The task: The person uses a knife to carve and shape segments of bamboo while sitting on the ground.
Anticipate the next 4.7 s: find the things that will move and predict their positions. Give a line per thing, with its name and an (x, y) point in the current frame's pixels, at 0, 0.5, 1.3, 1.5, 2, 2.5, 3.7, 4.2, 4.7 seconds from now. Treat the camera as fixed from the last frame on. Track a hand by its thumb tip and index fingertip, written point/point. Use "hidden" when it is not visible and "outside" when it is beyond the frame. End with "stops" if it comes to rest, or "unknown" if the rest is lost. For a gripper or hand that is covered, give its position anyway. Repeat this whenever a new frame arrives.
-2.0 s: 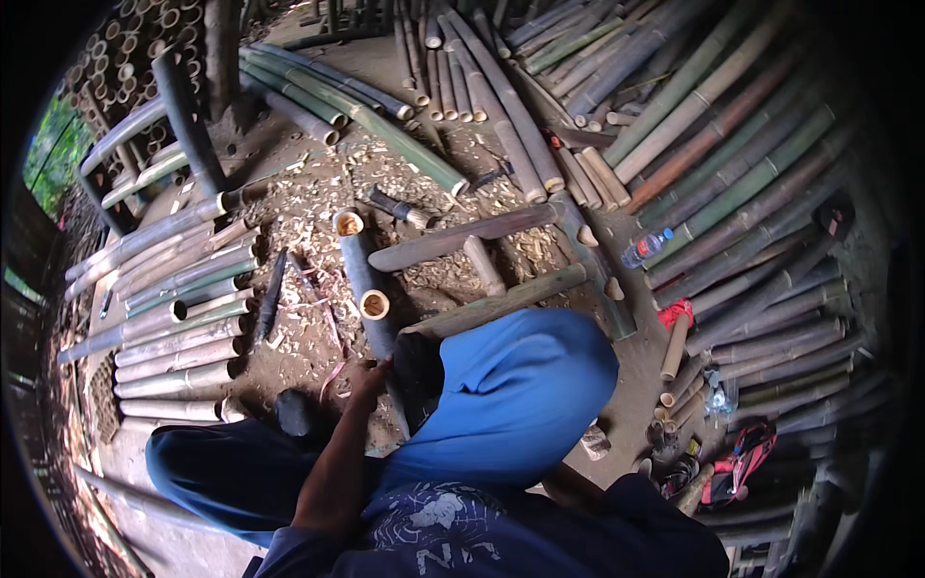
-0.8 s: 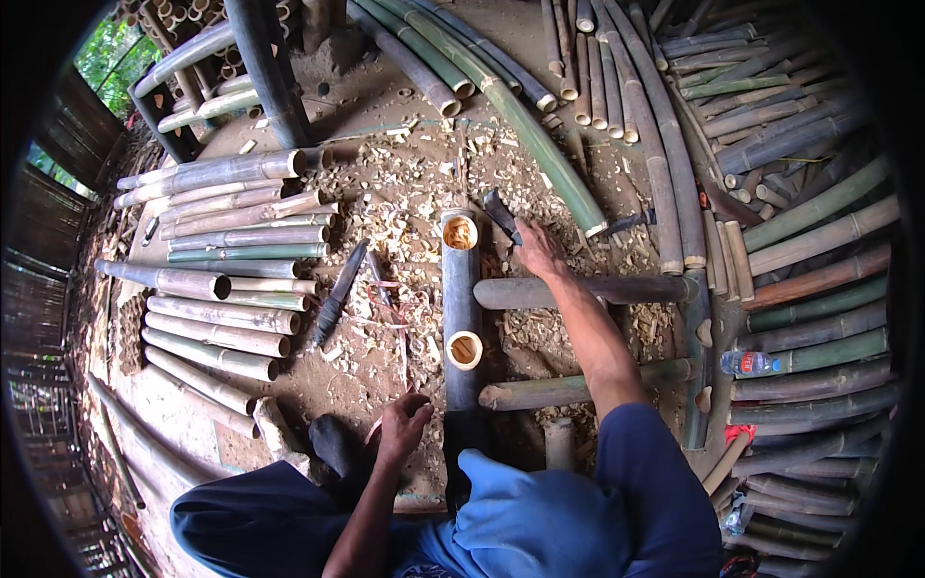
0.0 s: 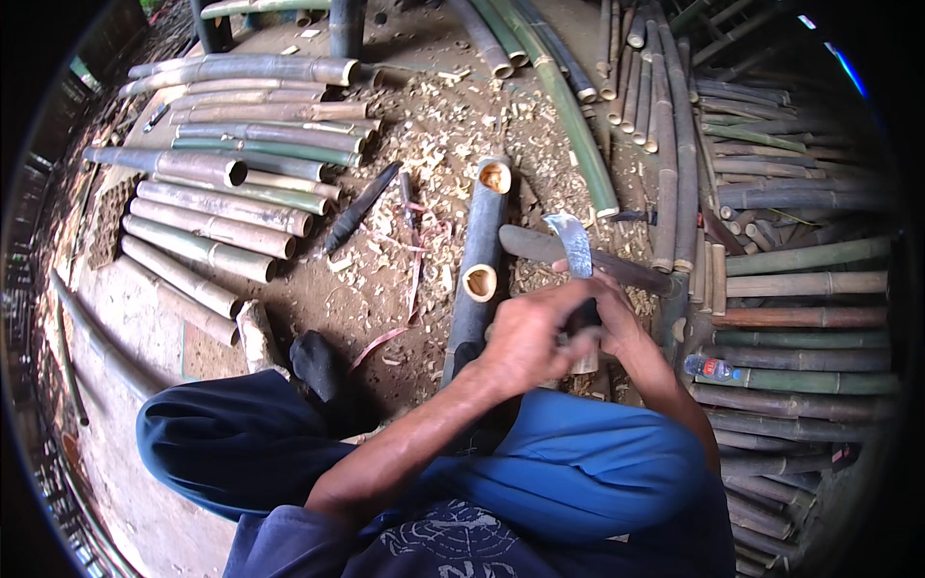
curved carving knife with black-wrapped wooden handle: (580, 296) (522, 320) (528, 254) (519, 298) (477, 300) (455, 280) (499, 339) (435, 302) (445, 308)
left hand: (585, 338)/(600, 295) (526, 358)/(571, 331) (553, 289)/(525, 225) (550, 332)/(559, 255) (482, 338)/(497, 276) (414, 299)/(413, 290) (498, 395)/(472, 379) (420, 341)/(405, 336) (431, 350)/(410, 338)
right hand: (585, 279)/(566, 271) (530, 339)/(528, 336) (545, 295)/(536, 281) (543, 330)/(538, 312) (492, 304)/(470, 307) (478, 303)/(453, 300) (494, 316)/(487, 336) (466, 292)/(452, 298) (462, 295)/(449, 299)

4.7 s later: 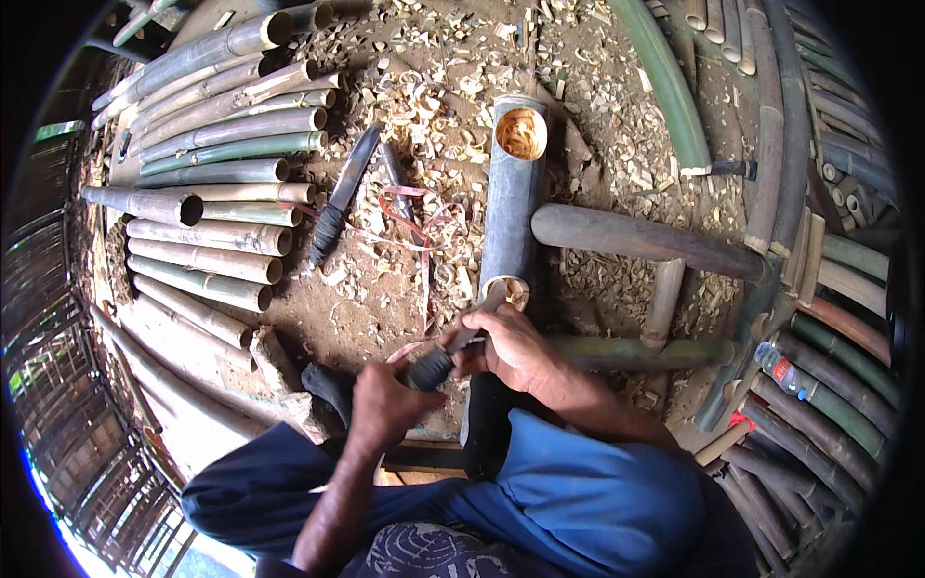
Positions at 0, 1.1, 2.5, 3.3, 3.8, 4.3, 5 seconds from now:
curved carving knife with black-wrapped wooden handle: (438, 360) (430, 345) (449, 337) (460, 356) (500, 377) (427, 334) (437, 308)
left hand: (433, 393)/(412, 371) (413, 363)/(403, 351) (410, 336)/(404, 336) (417, 376)/(412, 370) (501, 414)/(481, 410) (406, 357)/(400, 343) (407, 321)/(397, 310)
right hand: (468, 314)/(454, 318) (465, 308)/(450, 311) (487, 320)/(466, 326) (489, 334)/(461, 342) (509, 332)/(501, 353) (467, 306)/(450, 310) (478, 291)/(459, 297)

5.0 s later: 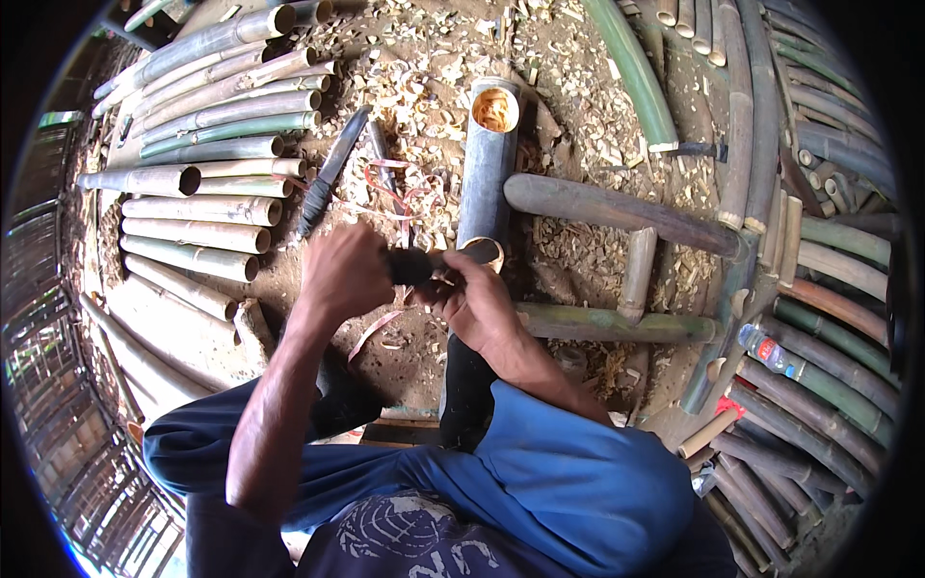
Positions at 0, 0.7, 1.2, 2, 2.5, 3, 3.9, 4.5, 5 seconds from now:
curved carving knife with black-wrapped wooden handle: (415, 267) (548, 315) (528, 208) (522, 210) (550, 299) (539, 291) (555, 325) (563, 351) (535, 353)
left hand: (386, 277)/(377, 268) (551, 339)/(598, 302) (529, 237)/(496, 157) (524, 229)/(479, 151) (564, 314)/(582, 212) (546, 312)/(568, 250) (443, 199)/(449, 134) (441, 517)/(440, 495) (400, 510)/(406, 502)
right hand: (455, 253)/(437, 259) (536, 314)/(540, 292) (520, 223)/(525, 221) (519, 225)/(517, 215) (553, 312)/(546, 280) (537, 305)/(532, 280) (527, 301)/(539, 322) (532, 335)/(547, 332) (509, 355)/(528, 347)

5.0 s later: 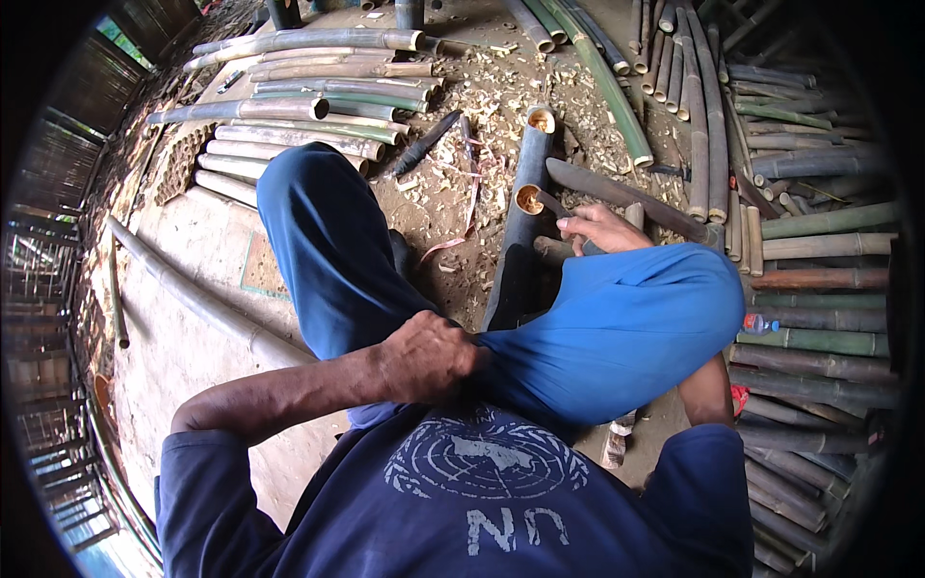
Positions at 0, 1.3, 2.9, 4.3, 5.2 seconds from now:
curved carving knife with black-wrapped wooden handle: (575, 231) (577, 242) (502, 216) (534, 204) (564, 170)
left hand: (451, 377)/(461, 365) (434, 382)/(438, 374) (474, 219)/(475, 199) (531, 189)/(531, 188) (569, 181)/(553, 131)
right hand: (560, 223)/(568, 237) (559, 233)/(564, 249) (517, 217)/(498, 215) (542, 195)/(523, 188) (553, 179)/(557, 180)

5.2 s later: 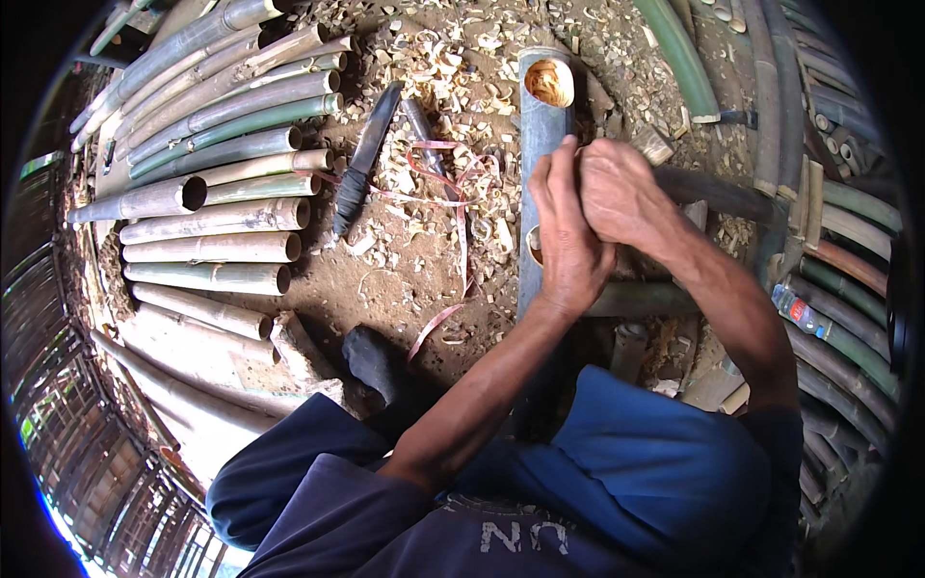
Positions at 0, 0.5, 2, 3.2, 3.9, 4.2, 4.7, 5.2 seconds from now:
curved carving knife with black-wrapped wooden handle: (600, 195) (620, 254) (570, 308) (463, 263) (493, 283) (502, 326) (523, 332) (525, 238)
left hand: (609, 218)/(581, 140) (632, 264)/(672, 207) (573, 332)/(617, 295) (431, 306)/(440, 283) (457, 303)/(454, 294) (494, 365)/(487, 345) (536, 363)/(503, 337) (489, 237)/(484, 240)
right hand: (578, 197)/(585, 199) (623, 235)/(632, 211) (567, 309)/(558, 287) (510, 255)/(489, 269) (529, 271)/(503, 280) (528, 280)/(512, 300) (532, 280)/(527, 305) (540, 229)/(520, 232)

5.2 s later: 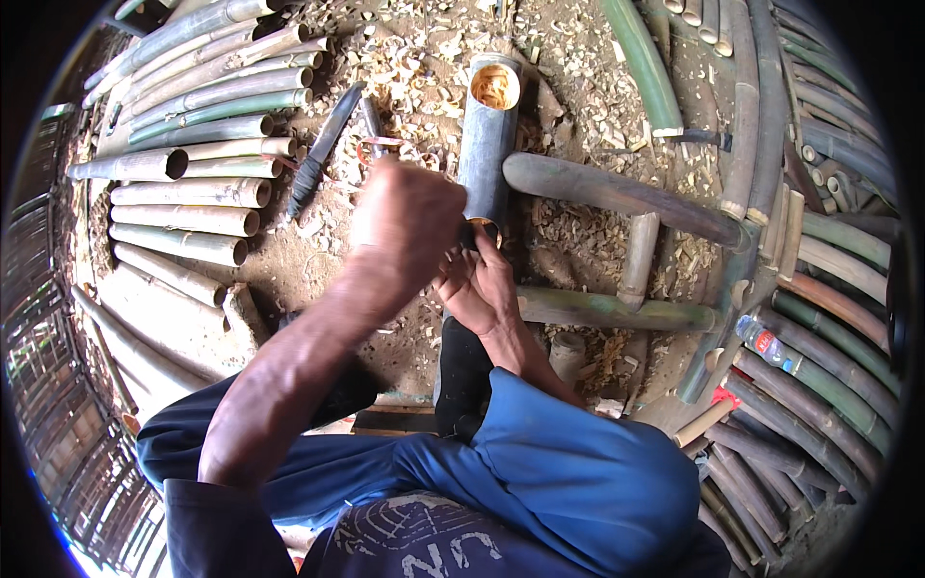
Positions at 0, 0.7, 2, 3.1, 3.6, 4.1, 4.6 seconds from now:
curved carving knife with black-wrapped wooden handle: (460, 231) (467, 239) (546, 308) (569, 261) (542, 206) (554, 275) (546, 276)
left hand: (422, 224)/(417, 226) (450, 224)/(443, 225) (550, 345)/(602, 308) (575, 267)/(618, 217) (538, 218)/(526, 131) (578, 288)/(591, 192) (576, 286)/(561, 187)
right hand: (480, 226)/(458, 226) (486, 228)/(466, 222) (535, 294)/(535, 282) (573, 242)/(588, 223) (539, 207)/(533, 191) (571, 277)/(567, 247) (568, 281)/(564, 259)

